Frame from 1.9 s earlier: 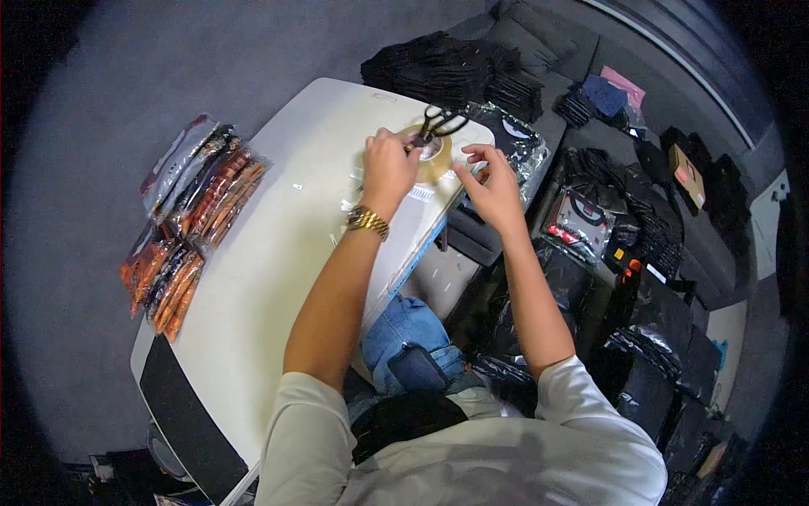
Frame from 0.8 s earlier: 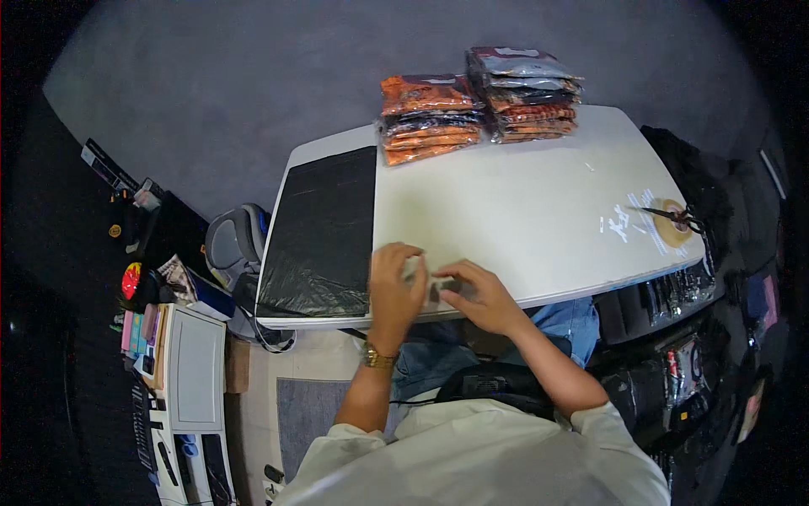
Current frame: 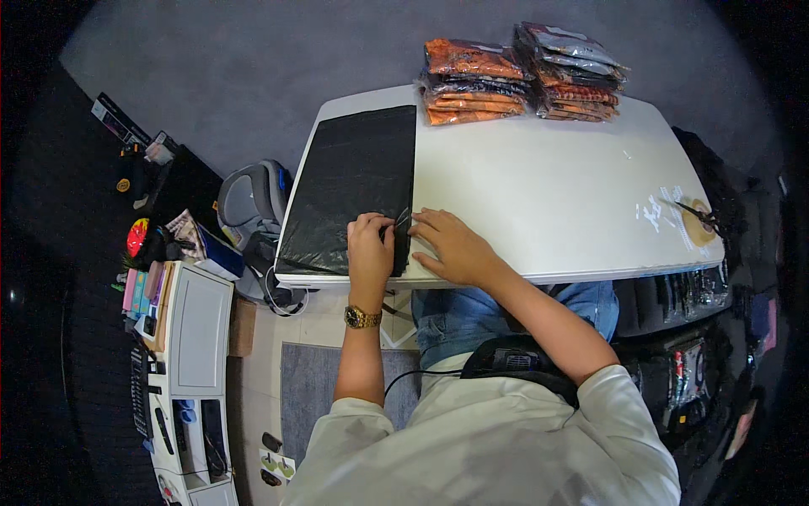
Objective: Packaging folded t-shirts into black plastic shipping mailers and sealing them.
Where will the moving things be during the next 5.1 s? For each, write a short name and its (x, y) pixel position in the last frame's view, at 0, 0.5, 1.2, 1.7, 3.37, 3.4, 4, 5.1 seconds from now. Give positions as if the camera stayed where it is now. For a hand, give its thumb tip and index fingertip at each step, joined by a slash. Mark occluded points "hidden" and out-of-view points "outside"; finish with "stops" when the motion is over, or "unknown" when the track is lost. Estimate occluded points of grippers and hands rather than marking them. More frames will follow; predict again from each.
black plastic mailer: (353, 190) (351, 188) (353, 187) (353, 187) (526, 186) (527, 185) (586, 187) (586, 187)
left hand: (390, 228)/(388, 222) (384, 227)/(384, 222) (398, 233)/(384, 226) (383, 239)/(377, 235) (518, 221)/(508, 188) (513, 218)/(507, 186) (499, 218)/(473, 185) (482, 139)/(473, 155)
right hand: (417, 256)/(413, 230) (416, 260)/(408, 230) (414, 263)/(407, 238) (415, 262)/(403, 235) (523, 214)/(525, 181) (525, 215)/(528, 182) (552, 226)/(557, 194) (493, 99)/(494, 72)

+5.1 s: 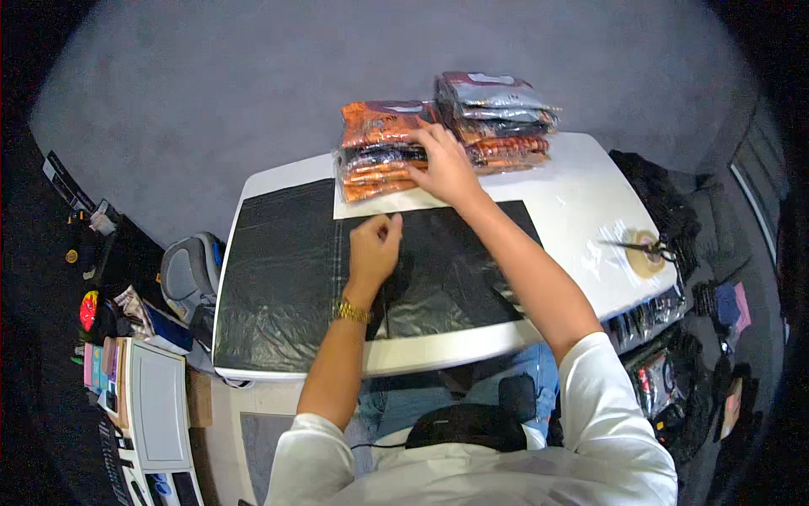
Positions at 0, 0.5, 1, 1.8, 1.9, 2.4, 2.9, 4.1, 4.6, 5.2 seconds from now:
orange t-shirt in clear bag: (387, 123) (388, 120) (427, 255) (426, 272) (426, 275) (426, 276) (420, 273) (394, 279) (283, 278) (288, 285)
left hand: (400, 216)/(392, 233) (417, 227)/(416, 243) (380, 237)/(386, 237) (442, 274)/(424, 231) (442, 276)/(423, 232) (417, 254)/(401, 220) (362, 247)/(356, 230) (389, 257)/(393, 237) (250, 273)/(247, 255) (262, 284)/(253, 277)
right hand: (411, 168)/(410, 137) (423, 124)/(423, 116) (469, 287)/(467, 284) (431, 264)/(435, 228) (431, 265)/(435, 230) (434, 261)/(441, 226) (449, 242)/(459, 217) (462, 231)/(462, 215) (369, 293)/(367, 262) (376, 288)/(358, 277)

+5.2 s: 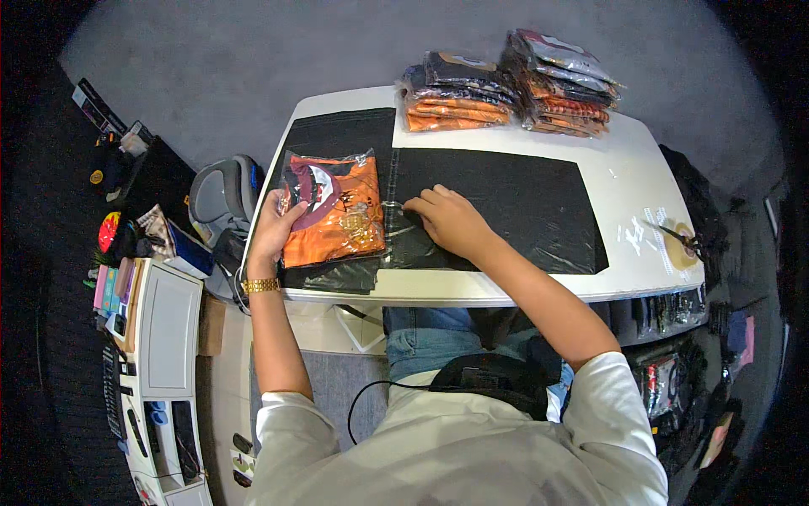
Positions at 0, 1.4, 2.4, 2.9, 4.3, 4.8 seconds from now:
orange t-shirt in clear bag: (331, 207) (338, 187) (357, 201) stops
left hand: (305, 203)/(296, 195) (312, 175)/(304, 167) (335, 179)/(331, 167) (339, 175)/(335, 163) (333, 172)/(329, 158) (335, 179)/(326, 166)
right hand: (427, 219)/(410, 205) (418, 211)/(415, 202) (421, 203)/(413, 193) (416, 200)/(413, 191) (426, 189)/(429, 186) (437, 161)/(439, 153)

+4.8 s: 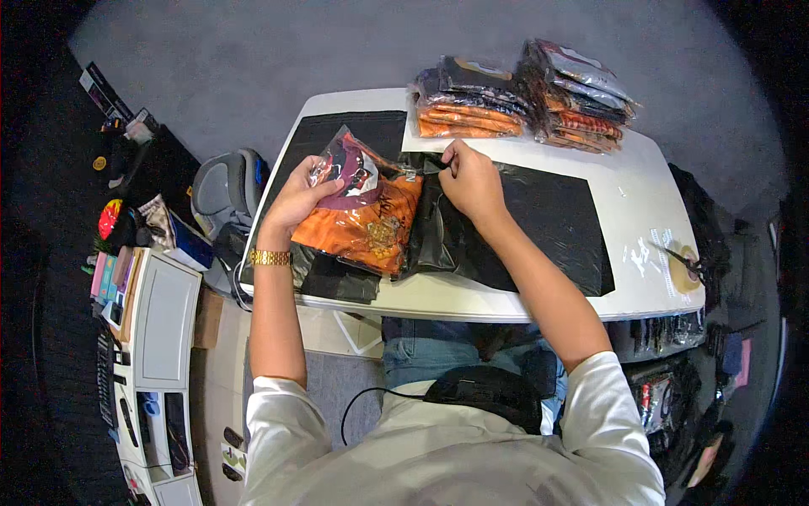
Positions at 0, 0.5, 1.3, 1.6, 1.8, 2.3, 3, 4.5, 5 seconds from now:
orange t-shirt in clear bag: (362, 205) (366, 189) (369, 199) (374, 195) (374, 191) (374, 191) (373, 204) (389, 200) (394, 202)
left hand: (343, 182)/(334, 168) (343, 163)/(341, 150) (351, 173)/(346, 159) (358, 166)/(355, 154) (354, 166)/(351, 153) (353, 172)/(347, 158) (355, 184)/(352, 170) (369, 184)/(368, 164) (378, 186)/(376, 168)
right hand: (449, 170)/(451, 161) (440, 180)/(442, 169) (440, 176)/(443, 169) (437, 182)/(439, 170) (440, 182)/(441, 168) (447, 180)/(448, 163) (430, 176)/(443, 159) (433, 272)/(435, 241) (433, 224)/(455, 222)

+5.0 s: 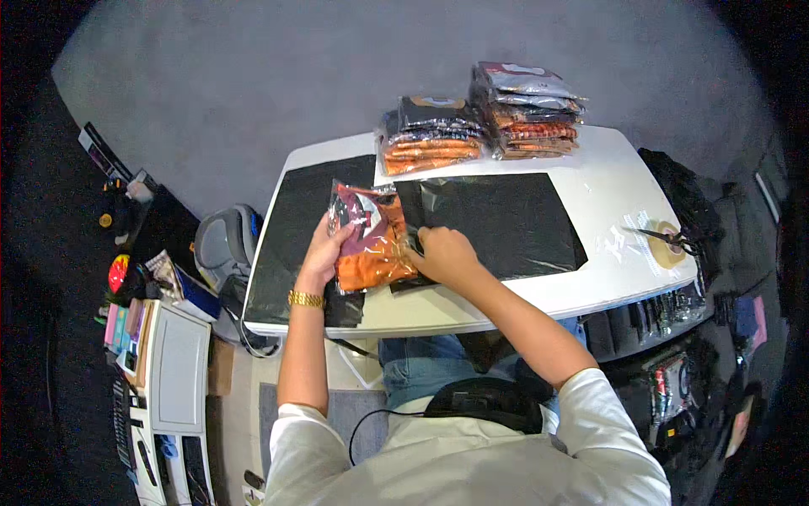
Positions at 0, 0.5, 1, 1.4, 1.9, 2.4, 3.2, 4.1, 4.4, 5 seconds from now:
black plastic mailer: (487, 228) (487, 226) (478, 233) (477, 233) (479, 216) (488, 227) (477, 223) (469, 216) (464, 214) (467, 201)
orange t-shirt in clear bag: (370, 237) (371, 230) (368, 232) (370, 230) (371, 230) (377, 229) (390, 240) (414, 234) (414, 235) (423, 232)
left hand: (354, 224)/(351, 209) (362, 227)/(352, 196) (362, 228)/(354, 197) (364, 231)/(359, 199) (365, 220)/(364, 200) (378, 220)/(377, 202) (381, 209)/(394, 215) (398, 204)/(406, 200) (393, 204)/(399, 199) (421, 216)/(412, 190)
right hand: (406, 251)/(428, 247) (399, 231)/(412, 237) (407, 161)/(416, 164) (390, 174)/(395, 176) (414, 285)/(409, 258) (403, 294)/(407, 284) (394, 179)/(397, 179) (393, 175)/(396, 175) (393, 178)/(399, 165) (469, 262)/(481, 255)

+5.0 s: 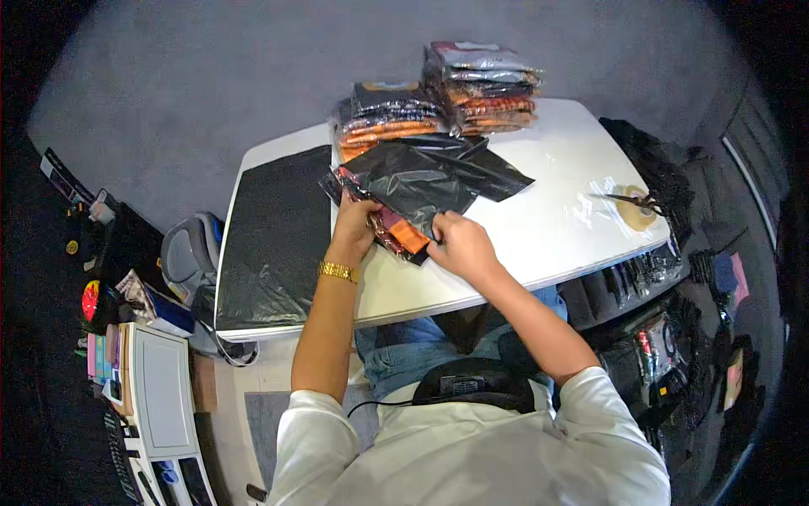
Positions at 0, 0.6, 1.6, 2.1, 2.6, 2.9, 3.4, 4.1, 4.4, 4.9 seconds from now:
black plastic mailer: (427, 183) (431, 203) (426, 219) (420, 225) (361, 154) (420, 105) (449, 106) (435, 177) (428, 229) (430, 217)
orange t-shirt in clear bag: (386, 220) (346, 219) hidden hidden hidden hidden hidden hidden hidden hidden
left hand: (381, 204)/(371, 179) (349, 214)/(353, 205) (389, 299)/(380, 302) (397, 286)/(407, 297) (291, 201)/(294, 215) (321, 100)/(322, 107) (318, 45)/(324, 53) (317, 74)/(319, 82) (361, 185)/(349, 178) (425, 217)/(418, 192)
right hand: (435, 245)/(446, 237) (376, 276)/(388, 277) (383, 177)/(388, 171) (358, 199)/(365, 198) (388, 89)/(388, 92) (503, 74)/(502, 78) (549, 57)/(544, 59) (489, 72)/(494, 77) (473, 167)/(486, 165) (442, 231)/(444, 194)

